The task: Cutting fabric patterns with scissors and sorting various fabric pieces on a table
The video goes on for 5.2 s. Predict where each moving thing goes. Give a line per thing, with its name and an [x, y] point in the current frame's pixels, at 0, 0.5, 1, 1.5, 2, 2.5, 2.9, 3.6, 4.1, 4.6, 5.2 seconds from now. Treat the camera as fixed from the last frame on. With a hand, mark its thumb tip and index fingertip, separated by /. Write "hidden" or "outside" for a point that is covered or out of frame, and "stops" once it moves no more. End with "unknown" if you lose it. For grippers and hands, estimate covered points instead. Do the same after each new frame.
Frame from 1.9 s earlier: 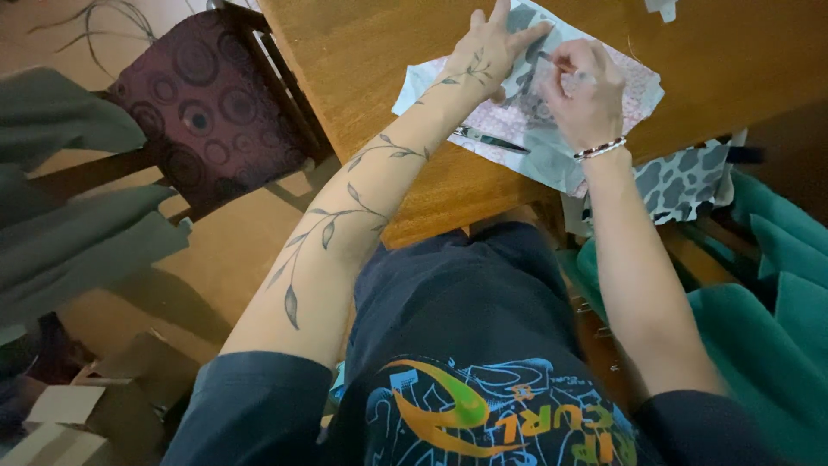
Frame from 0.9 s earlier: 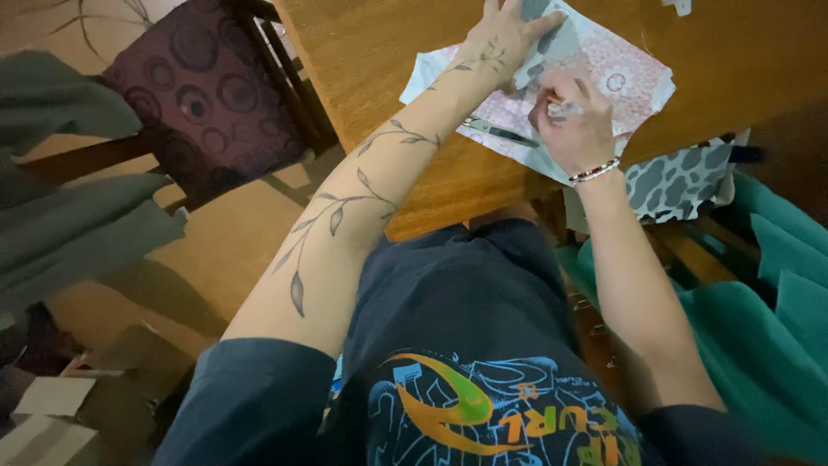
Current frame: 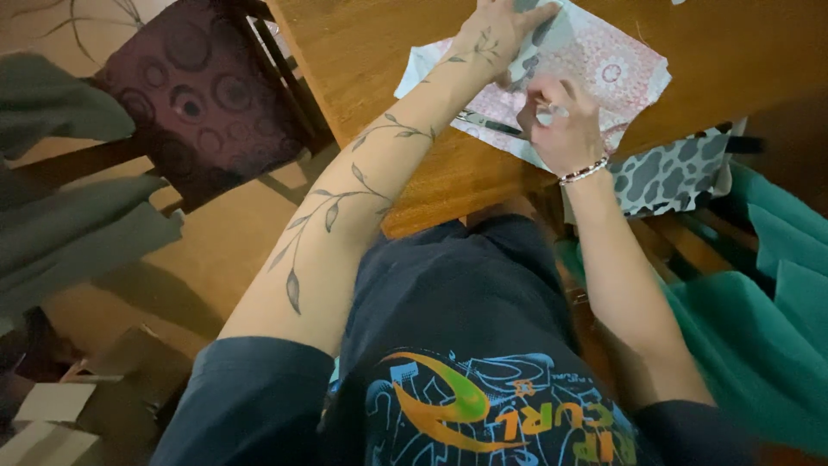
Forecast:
red mandala-print fabric with pale reverse: [563, 78] [563, 78] [563, 78] [551, 79] [564, 85] [522, 35] [496, 120] [540, 156] [691, 191] [779, 211] [805, 233]
metal scissors: [481, 122] [481, 122] [481, 122] [481, 122] [481, 122] [567, 120] [497, 158] [562, 238] [666, 226] [724, 261] [773, 286]
wooden pencil: [549, 110] [686, 64] outside [709, 3] stops
black-and-white cow-print template: [537, 36] [533, 19] outside outside stops
left hand: [504, 87]/[552, 6] [509, 42]/[529, 25] outside [468, 29]/[474, 0] [514, 81]/[550, 2] [518, 91]/[507, 79] [525, 157]/[517, 152] [542, 178]/[518, 156] [639, 193]/[625, 161] [756, 189]/[695, 139] [800, 251]/[702, 157]
right hand: [538, 103]/[527, 96] [663, 49]/[670, 46] [733, 13]/outside [597, 55]/[593, 55] [497, 145]/[496, 131] [631, 108]/[629, 88] [499, 117]/[513, 38] [587, 241]/[616, 247] [772, 243]/[712, 271] [690, 378]/[669, 321] [753, 405]/[680, 296]

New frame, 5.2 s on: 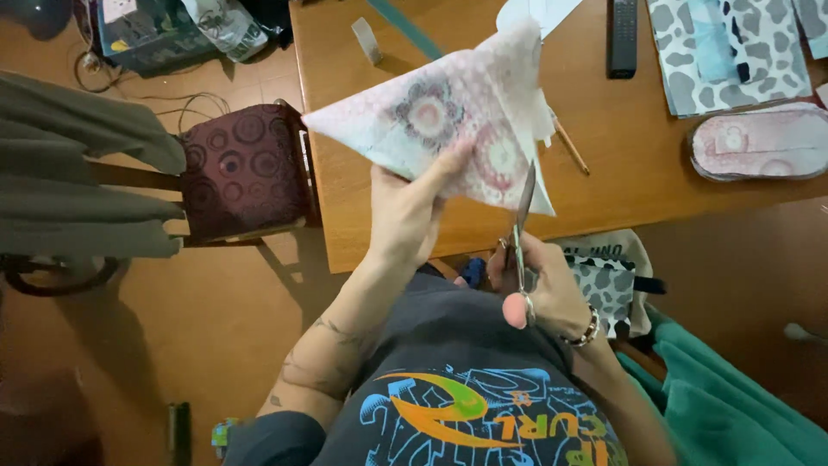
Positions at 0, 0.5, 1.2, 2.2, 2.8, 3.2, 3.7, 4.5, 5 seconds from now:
red mandala-print fabric with pale reverse: [446, 119] [413, 127] [439, 155] [429, 150] [459, 162] [463, 171] [464, 170] [485, 210] [471, 223]
metal scissors: [520, 236] [520, 250] [530, 271] [525, 261] [532, 258] [532, 255] [532, 250] [565, 307] [558, 303]
left hand: [462, 144]/[432, 109] [437, 172]/[408, 125] [463, 217]/[446, 156] [450, 207]/[444, 168] [479, 231]/[470, 178] [481, 238]/[473, 185] [483, 241]/[475, 190] [439, 304]/[477, 254] [425, 306]/[458, 274]
right hand: [508, 324]/[491, 270] [506, 319]/[517, 306] [536, 354]/[532, 320] [514, 336]/[546, 314] [518, 342]/[529, 311] [510, 333]/[534, 314] [498, 318]/[542, 313] [616, 378]/[602, 339] [615, 392]/[619, 341]

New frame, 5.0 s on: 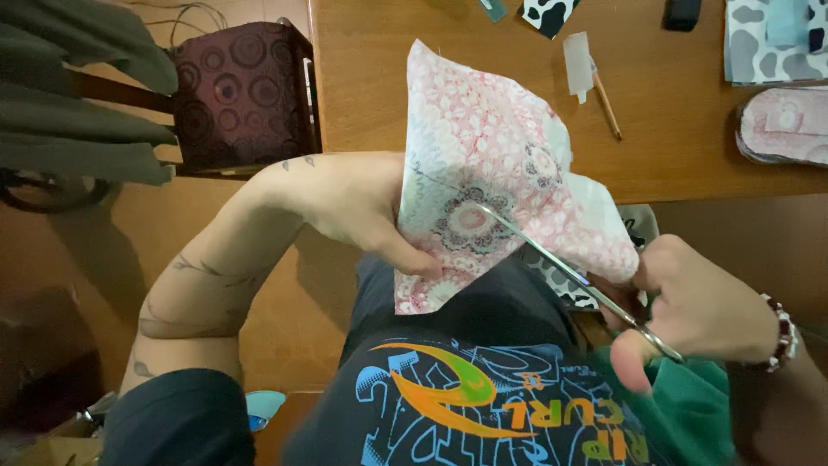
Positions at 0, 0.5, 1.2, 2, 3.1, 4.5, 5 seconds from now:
red mandala-print fabric with pale reverse: [498, 181] [488, 181] [436, 185] [452, 197] [441, 183] [473, 144] [527, 140]
metal scissors: [576, 278] [574, 275] [575, 273] [557, 274] [530, 257] [518, 239] [571, 205]
left hand: [435, 271]/[475, 238] [429, 270]/[468, 234] [435, 180]/[414, 49] [427, 235]/[479, 194] [412, 227]/[470, 197] [444, 215]/[506, 164] [474, 183]/[531, 150]
right hand: [628, 379]/[634, 323] [612, 368]/[650, 306] [604, 359]/[656, 312] [599, 362]/[625, 299] [564, 343]/[564, 286] [539, 316]/[554, 293] [575, 282]/[569, 276]

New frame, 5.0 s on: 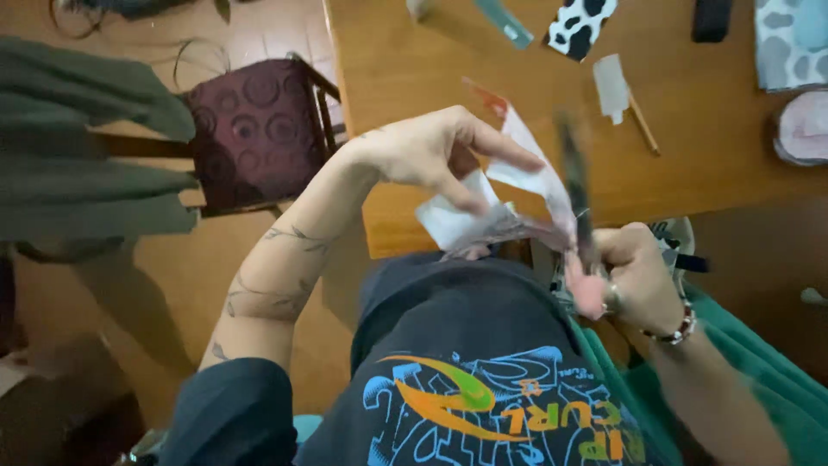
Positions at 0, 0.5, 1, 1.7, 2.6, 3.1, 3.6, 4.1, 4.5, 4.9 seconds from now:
red mandala-print fabric with pale reverse: [533, 162] [529, 89] stops
small pale mandala-print fabric piece: [466, 223] [491, 195] [547, 140] [527, 141] [564, 148] [571, 153] [559, 166] [555, 171] [569, 182] [578, 187]
metal scissors: [582, 220] [639, 165] [678, 171] [608, 250] [618, 231] [625, 235] [613, 236] [605, 236] [611, 232] [610, 230]
left hand: [483, 207]/[538, 169] [515, 204]/[551, 166] [546, 219]/[525, 160] [589, 149]/[557, 119] [631, 154]/[591, 124] [642, 163]/[598, 132] [631, 175]/[586, 145] [623, 179]/[578, 153] [636, 193]/[596, 160] [640, 197]/[604, 167]
right hand: [595, 300]/[586, 288] [520, 216]/[567, 183] [562, 140]/[601, 146] [569, 318]/[579, 259] [586, 312]/[601, 276] [602, 325]/[601, 281] [575, 307]/[601, 290] [563, 295]/[602, 295] [575, 318]/[587, 280] [562, 290]/[587, 267]

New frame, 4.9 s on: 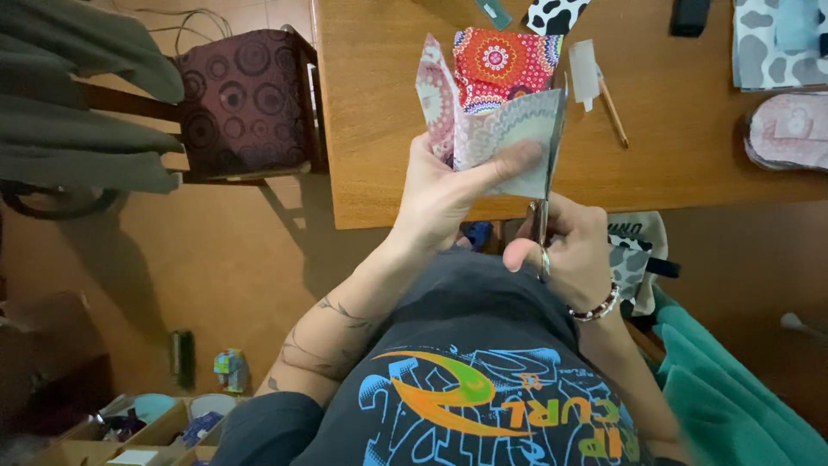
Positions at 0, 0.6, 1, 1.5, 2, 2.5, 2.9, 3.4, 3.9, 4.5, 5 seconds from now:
small pale mandala-print fabric piece: [492, 136] [458, 124] [414, 112] [376, 167] [304, 163] [316, 156] [312, 150] [302, 133] [319, 143] [332, 144] [364, 147]
metal scissors: [545, 201] [520, 184] [493, 159] [497, 112] [395, 203] [402, 190] [403, 183] [399, 185] [393, 178] [397, 177] [476, 149]
left hand: [545, 145]/[520, 118] [510, 130]/[487, 114] [461, 126]/[444, 109] [380, 156]/[368, 143] [306, 155]/[326, 152] [327, 148]/[335, 142] [324, 141]/[327, 139] [291, 99]/[309, 100] [308, 114]/[324, 113] [326, 111]/[342, 112] [359, 110]/[379, 123]
right hand: [492, 257]/[523, 239] [460, 231]/[505, 236] [455, 211]/[491, 220] [399, 163]/[435, 150] [375, 249]/[390, 202] [380, 258]/[411, 226] [382, 244]/[419, 227] [376, 238]/[416, 230] [361, 248]/[400, 228] [363, 227]/[408, 228] [390, 181]/[428, 168]

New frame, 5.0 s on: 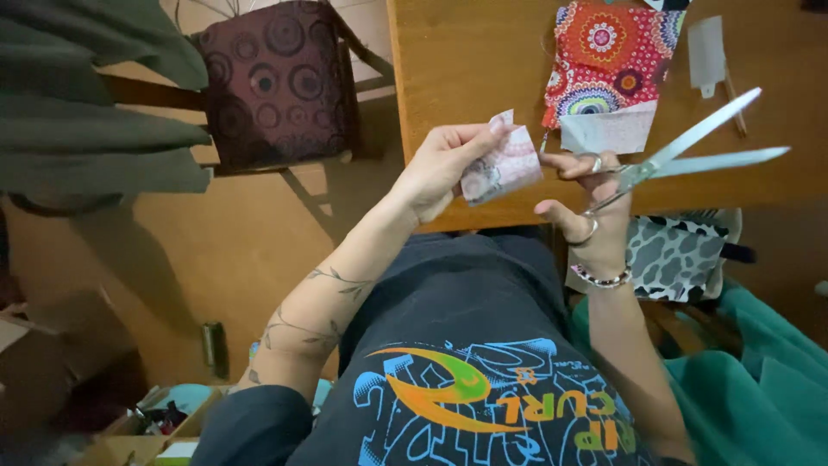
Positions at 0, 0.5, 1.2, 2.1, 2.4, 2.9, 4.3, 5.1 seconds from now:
red mandala-print fabric with pale reverse: [608, 75] [608, 75] [608, 75] [608, 75] [608, 75] [608, 75] [588, 68] [504, 76]
small pale mandala-print fabric piece: [502, 164] [543, 168] outside hidden hidden hidden hidden hidden
metal scissors: [647, 168] [681, 150] outside outside outside outside outside outside
left hand: [505, 124]/[517, 136] [540, 158]/[538, 152] [810, 100]/[799, 105] [692, 15]/[676, 2] outside outside [583, 172]/[612, 97] [469, 85]/[472, 89]
right hand: [530, 202]/[571, 185] [570, 170]/[593, 183] outside outside outside outside outside [735, 33]/[733, 30]

